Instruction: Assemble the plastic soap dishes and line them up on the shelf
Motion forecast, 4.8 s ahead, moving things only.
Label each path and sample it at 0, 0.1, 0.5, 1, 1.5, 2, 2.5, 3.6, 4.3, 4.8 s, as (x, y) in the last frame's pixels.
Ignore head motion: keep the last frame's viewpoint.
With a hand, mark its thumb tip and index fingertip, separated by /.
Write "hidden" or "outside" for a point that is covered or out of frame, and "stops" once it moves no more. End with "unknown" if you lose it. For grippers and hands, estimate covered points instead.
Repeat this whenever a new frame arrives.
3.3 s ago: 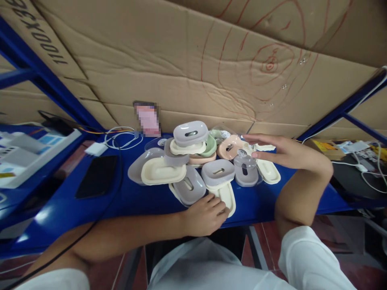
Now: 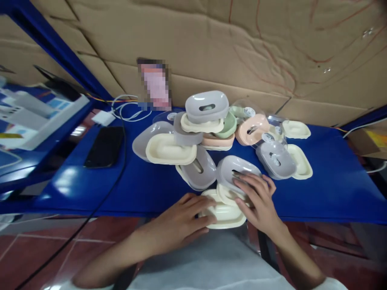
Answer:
cream soap dish tray: (223, 212) (222, 214) (222, 218) (222, 210) (219, 211) (209, 206) (193, 204) (205, 203) (196, 200) (184, 200)
gray slotted soap dish: (238, 175) (236, 177) (233, 182) (234, 176) (228, 182) (244, 172) (215, 203) (206, 204) (195, 202) (184, 200)
cream soap dish tray: (171, 150) (171, 150) (171, 150) (171, 150) (171, 150) (171, 150) (171, 150) (166, 154) (226, 194) (231, 197)
left hand: (207, 226)/(216, 220) (206, 229)/(214, 224) (205, 230)/(207, 228) (206, 228)/(211, 219) (209, 229)/(213, 215) (199, 225)/(200, 219) (197, 221)/(192, 209) (196, 222)/(198, 214) (187, 218)/(187, 211) (174, 222)/(173, 216)
right hand: (238, 196)/(233, 184) (238, 199)/(233, 187) (237, 202)/(228, 191) (238, 194)/(232, 187) (229, 206)/(227, 193) (245, 188)/(243, 181) (216, 225)/(214, 211) (181, 165)/(185, 161) (237, 209)/(232, 205) (242, 216)/(234, 211)

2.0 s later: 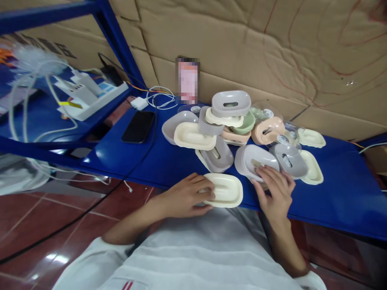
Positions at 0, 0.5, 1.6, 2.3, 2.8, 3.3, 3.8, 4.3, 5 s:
cream soap dish tray: (221, 190) (208, 185) (219, 186) (210, 182) (200, 180) (205, 181) (207, 178) (208, 180) hidden
gray slotted soap dish: (258, 164) (228, 185) (219, 186) (209, 183) (200, 179) (204, 181) (207, 179) (206, 182) (204, 180)
clear soap dish lid: (266, 114) (266, 114) (266, 114) (266, 114) (266, 114) (266, 114) (266, 114) (235, 188) (208, 179)
cream soap dish tray: (195, 136) (195, 136) (192, 137) (240, 179) (244, 183) (250, 185) stops
left hand: (211, 204)/(212, 199) (210, 199)/(207, 188) (209, 200)/(211, 194) (202, 196)/(202, 190) (190, 197)/(190, 192) (198, 197)/(196, 191) (199, 194)/(199, 188) (199, 195)/(203, 171) (198, 196)/(201, 175)
right hand: (255, 180)/(256, 172) (227, 206)/(226, 194) (202, 150)/(205, 147) (246, 197)/(243, 192) (250, 204)/(244, 197) (263, 162)/(257, 153) (258, 124)/(273, 106) (240, 208)/(238, 183) (213, 197)/(202, 184)

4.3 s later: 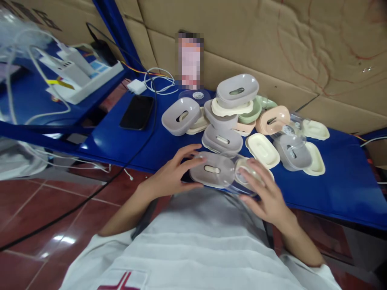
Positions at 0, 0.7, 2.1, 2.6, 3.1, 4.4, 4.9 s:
gray slotted soap dish: (212, 170) (209, 168) (337, 149) (344, 151) stops
clear soap dish lid: (242, 176) (212, 168) (339, 146) (346, 148) stops
cream soap dish tray: (255, 175) (255, 175) (255, 175) (241, 176) (220, 175) (195, 154) (187, 159)
gray slotted soap dish: (223, 140) (223, 140) (223, 140) (223, 140) (222, 141) (234, 171) (221, 166)
left hand: (202, 183)/(207, 160) (201, 184)/(204, 164) (221, 194)/(228, 185) (213, 180)/(215, 173) (210, 189)/(206, 176) (187, 167)/(187, 165) (179, 172)/(177, 173)
right hand: (242, 196)/(243, 172) (216, 186)/(205, 173) (334, 145)/(341, 148) (240, 194)/(237, 184) (232, 156)/(230, 148) (243, 192)/(237, 190) (230, 189)/(220, 184)

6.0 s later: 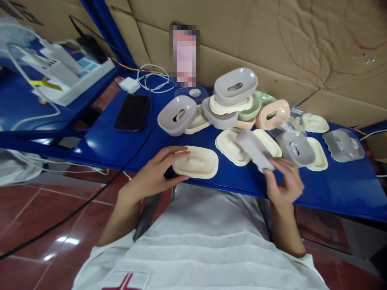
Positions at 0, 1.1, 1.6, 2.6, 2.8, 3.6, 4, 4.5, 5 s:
cream soap dish tray: (195, 162) (212, 166) (224, 176) hidden hidden hidden hidden hidden hidden
gray slotted soap dish: (255, 151) (213, 165) (225, 176) (231, 178) (232, 178) (233, 180) (229, 177) (226, 176) (365, 193)
clear soap dish lid: (293, 131) (293, 131) (293, 131) (230, 174) (231, 174) (233, 176) (229, 172) (226, 172) (369, 190)
left hand: (187, 175)/(191, 153) (196, 178)/(202, 173) (210, 188)/(214, 184) (212, 190)/(222, 178) (212, 189)/(224, 178) (214, 190)/(225, 182) (211, 186)/(222, 176) (210, 188)/(219, 176) (211, 183)/(217, 176)
right hand: (265, 168)/(268, 162) (225, 187)/(218, 180) (279, 149)/(297, 129) (232, 195)/(237, 179) (233, 194)/(237, 183) (236, 195)/(245, 183) (234, 193)/(239, 177) (231, 192)/(233, 175) (329, 192)/(385, 198)

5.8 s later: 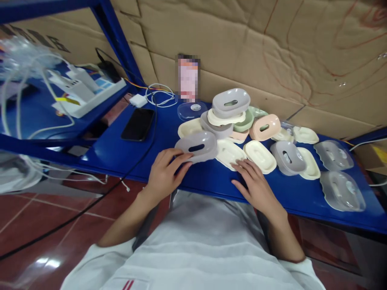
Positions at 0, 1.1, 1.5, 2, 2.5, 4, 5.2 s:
gray slotted soap dish: (197, 147) (204, 156) (200, 153) (219, 166) (219, 167) (222, 166) (226, 171)
cream soap dish tray: (230, 155) (219, 170) (217, 170) (221, 178) (220, 169) (222, 167) hidden
clear soap dish lid: (192, 110) (192, 110) (192, 110) (192, 110) (192, 110) (186, 124) (227, 168)
left hand: (188, 163)/(191, 156) (193, 169)/(200, 162) (189, 166)/(198, 160) (207, 180)/(217, 178) (208, 184)/(216, 179) (185, 133)/(181, 123) (212, 182)/(224, 170)
right hand: (233, 182)/(229, 166) (233, 187)/(232, 169) (231, 186)/(225, 176) (230, 186)/(226, 171) (230, 184)/(224, 174) (232, 184)/(227, 168) (230, 185)/(233, 163)

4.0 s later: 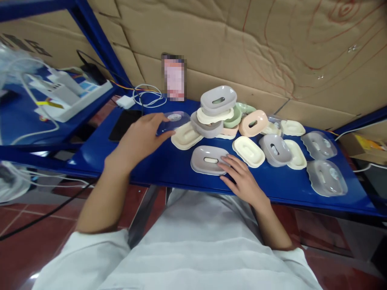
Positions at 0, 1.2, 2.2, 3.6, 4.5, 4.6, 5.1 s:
gray slotted soap dish: (210, 160) (212, 164) (369, 189) (351, 180) stops
clear soap dish lid: (173, 122) (214, 161) (371, 185) (353, 177) stops
cream soap dish tray: (187, 135) (187, 135) (186, 135) (209, 158) stops
gray slotted soap dish: (218, 100) (218, 100) (218, 100) (218, 100) (218, 100) (180, 108) (195, 124)
left hand: (174, 131)/(170, 122) (203, 177)/(213, 164) (199, 160)/(198, 149) (200, 169)/(204, 167) (202, 171)/(203, 169) (201, 170)/(203, 169) (200, 169)/(202, 162)
right hand: (223, 178)/(217, 163) (222, 179)/(222, 157) (352, 185)/(382, 182) (238, 167)/(235, 155) (192, 131)/(187, 126) (179, 123)/(178, 113) (212, 149)/(201, 138)

